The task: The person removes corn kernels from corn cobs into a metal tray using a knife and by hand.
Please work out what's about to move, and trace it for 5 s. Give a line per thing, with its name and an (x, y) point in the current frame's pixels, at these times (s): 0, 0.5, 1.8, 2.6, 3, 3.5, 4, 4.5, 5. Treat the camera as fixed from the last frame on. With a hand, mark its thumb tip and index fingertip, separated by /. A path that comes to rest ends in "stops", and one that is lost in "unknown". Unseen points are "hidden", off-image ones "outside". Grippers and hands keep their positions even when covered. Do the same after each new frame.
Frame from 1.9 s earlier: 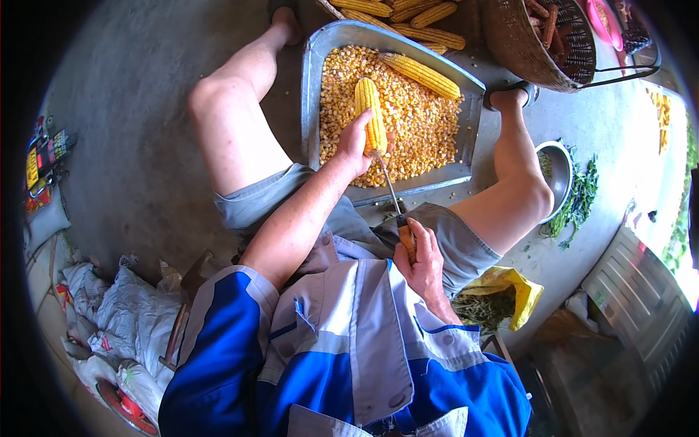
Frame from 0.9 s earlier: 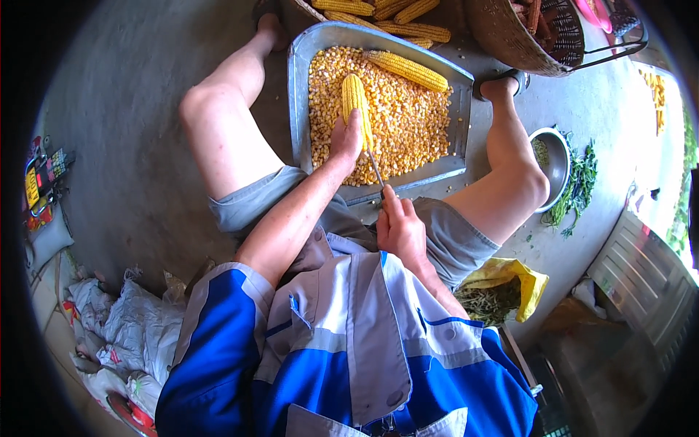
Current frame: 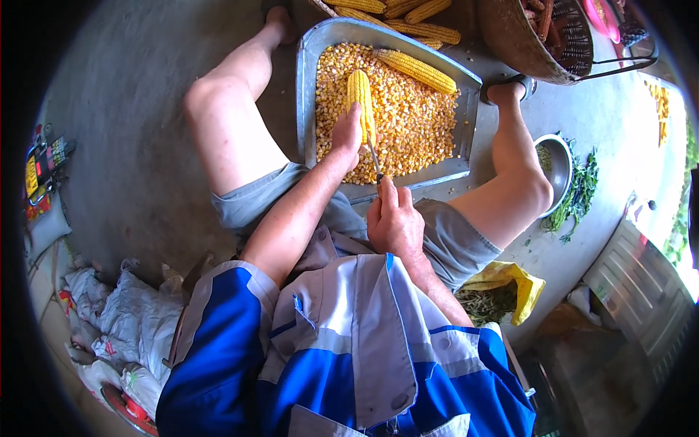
narrow knife with orange handle: (379, 176) (384, 156) (378, 167) (372, 159) (371, 130) (375, 111) (370, 99) (393, 91) (398, 134)
left hand: (357, 105)/(367, 114) (351, 102)/(356, 109) (353, 103)/(366, 112) (353, 100)/(362, 112) (349, 98)/(357, 105) (358, 98)/(372, 102) (356, 97)/(366, 103) (361, 97)/(374, 103) (343, 98)/(366, 103)
right hand: (378, 203)/(387, 178) (391, 172)/(393, 165) (379, 197)/(388, 173) (369, 183)/(373, 159) (366, 156)/(375, 143) (377, 129)/(383, 122) (370, 108)/(376, 106) (388, 91)/(390, 88) (405, 152)/(409, 144)

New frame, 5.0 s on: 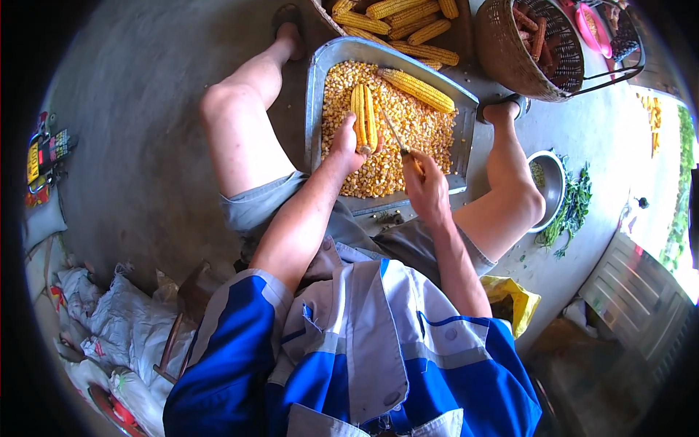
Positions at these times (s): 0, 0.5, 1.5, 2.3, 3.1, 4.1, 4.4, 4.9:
narrow knife with orange handle: (403, 150) (401, 200) (398, 198) (398, 198) (388, 181) (387, 177) (382, 169) (384, 172)
left hand: (351, 114)/(372, 120) (358, 108)/(376, 115) (358, 109)/(376, 119) (361, 109)/(378, 119) (365, 117)/(375, 127) stops
right hand: (409, 167)/(413, 160) (406, 229)/(413, 204) (402, 228)/(407, 206) (400, 228)/(405, 205) (386, 210)/(393, 184) (388, 203)/(393, 182) (382, 192)/(386, 174) (384, 193)/(391, 179)

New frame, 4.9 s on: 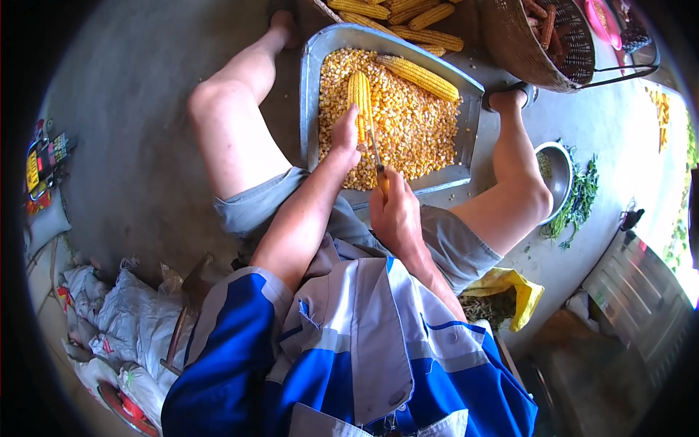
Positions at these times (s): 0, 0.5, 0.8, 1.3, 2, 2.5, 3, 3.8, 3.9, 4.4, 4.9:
narrow knife with orange handle: (379, 166) (365, 160) (391, 178) (399, 159) (384, 169) (380, 163) (371, 153) (375, 132) (369, 128) (374, 97) (369, 112)
left hand: (355, 106)/(367, 113) (336, 107)/(366, 114) (341, 113)/(365, 115) stops
right hand: (381, 189)/(387, 173) (374, 183)/(377, 162) (397, 205)/(404, 180) (399, 184)/(407, 169) (390, 194)/(396, 174) (383, 189)/(388, 167) (371, 173)/(375, 155) (375, 150)/(379, 135) (369, 148)/(373, 136) (372, 107)/(378, 102) (367, 129)/(372, 122)

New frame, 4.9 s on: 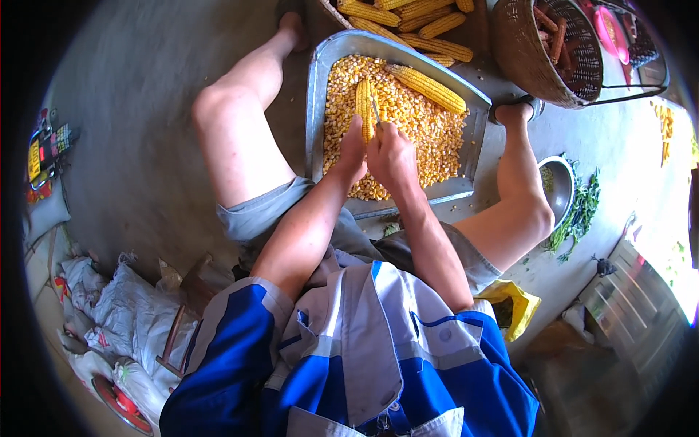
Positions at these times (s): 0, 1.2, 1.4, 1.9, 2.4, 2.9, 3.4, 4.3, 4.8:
narrow knife with orange handle: (379, 122) (399, 202) (399, 203) (398, 203) (390, 199) (387, 188) (390, 146) (401, 194) (405, 152)
right hand: (376, 139)/(382, 133) (402, 232)/(409, 209) (403, 234)/(409, 210) (400, 232)/(405, 209) (390, 225)/(399, 203) (385, 220)/(393, 192) (386, 159)/(390, 152) (403, 224)/(413, 200) (393, 182)/(406, 155)

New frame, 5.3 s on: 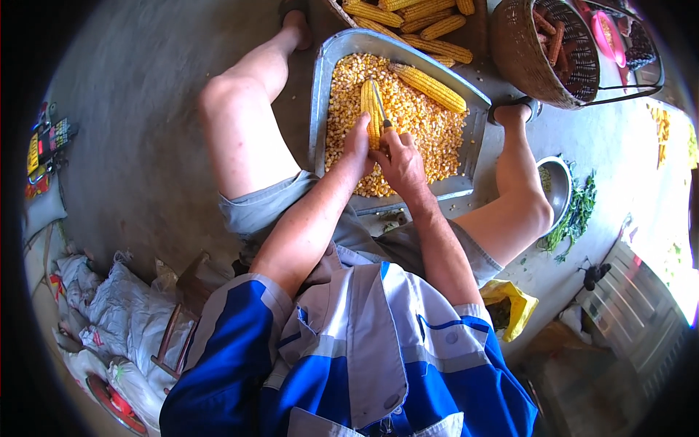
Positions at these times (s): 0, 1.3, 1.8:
narrow knife with orange handle: (387, 122) (392, 146) (396, 180)
right hand: (374, 155)/(385, 143) (388, 167)/(392, 152) (399, 209)/(408, 186)

